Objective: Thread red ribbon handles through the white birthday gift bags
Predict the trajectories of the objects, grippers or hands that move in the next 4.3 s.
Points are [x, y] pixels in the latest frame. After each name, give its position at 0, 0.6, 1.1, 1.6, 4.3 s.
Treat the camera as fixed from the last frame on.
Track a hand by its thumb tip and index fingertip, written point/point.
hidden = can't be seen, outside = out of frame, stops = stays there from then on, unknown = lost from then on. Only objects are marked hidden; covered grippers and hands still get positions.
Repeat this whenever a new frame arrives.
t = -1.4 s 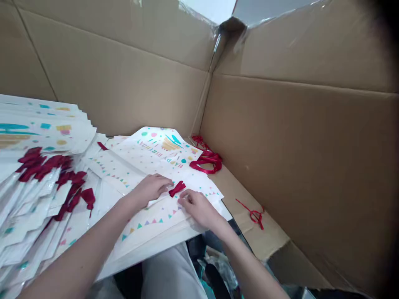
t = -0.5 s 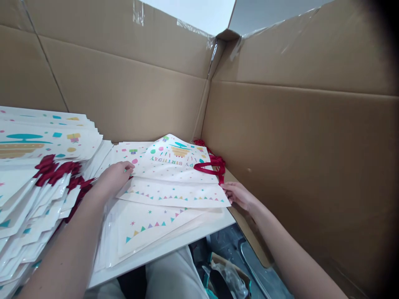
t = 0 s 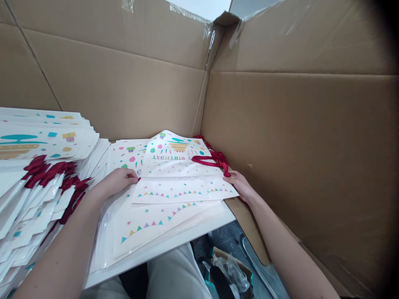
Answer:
white birthday gift bag: [181, 170] [182, 172] [183, 174] [182, 178] [181, 180]
red ribbon handle: [226, 174] [225, 171] [226, 171] [227, 173] [133, 187]
left hand: [137, 181]/[136, 184] [136, 180]/[136, 182] [137, 180]/[136, 181] [134, 180]/[134, 179] [135, 186]/[126, 190]

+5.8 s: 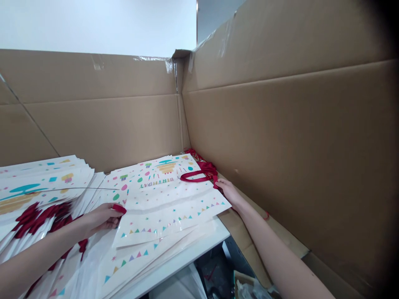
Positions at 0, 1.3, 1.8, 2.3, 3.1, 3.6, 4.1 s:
red ribbon handle: [118, 209] [115, 213] [115, 221] [115, 221] [114, 220] [112, 219] [109, 221]
right hand: [214, 182]/[217, 185] [214, 188]/[214, 186] [212, 187]/[213, 183] [214, 190]/[214, 182] [213, 190]/[214, 182] [214, 193]/[213, 183] [213, 198]/[210, 184]

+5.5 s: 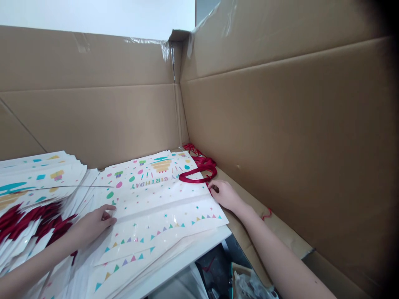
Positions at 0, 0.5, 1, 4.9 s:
long red ribbon: [197, 174] [197, 174] [197, 174] [208, 165]
thin metal threading rod: [69, 185] [69, 185] [69, 185] [154, 183]
left hand: [116, 215]/[115, 209] [120, 214]/[115, 211] [113, 216]/[116, 209] [175, 159]/[175, 162]
right hand: [213, 188]/[208, 190] [213, 191]/[210, 191] [210, 192]/[209, 191] [153, 186]/[152, 181]

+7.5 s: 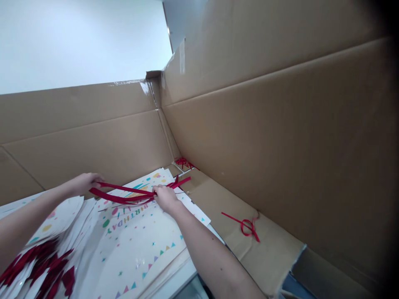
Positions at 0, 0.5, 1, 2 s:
long red ribbon: [128, 194] [78, 216] [91, 215] [125, 214]
thin metal threading rod: [134, 203] [121, 207] [111, 207] [128, 202]
left hand: [100, 185]/[104, 182] [58, 165]/[58, 167] unknown
right hand: [156, 196]/[153, 194] [156, 197]/[153, 195] [147, 191]/[145, 190] [146, 192]/[142, 187]

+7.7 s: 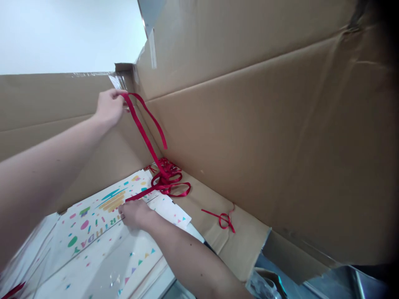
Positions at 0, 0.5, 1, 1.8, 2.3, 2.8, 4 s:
long red ribbon: [150, 148] [133, 177] [111, 214] [103, 195] [71, 195] [92, 233] [100, 226]
thin metal threading rod: [103, 233] [97, 230] [85, 241] [90, 220] [115, 195] [106, 189] [108, 212]
right hand: [124, 219]/[123, 216] [124, 212]/[119, 211] [115, 206]/[115, 198] [135, 192]/[132, 193] [144, 186]/[141, 187] [135, 188]/[138, 188] [116, 211]/[119, 210]

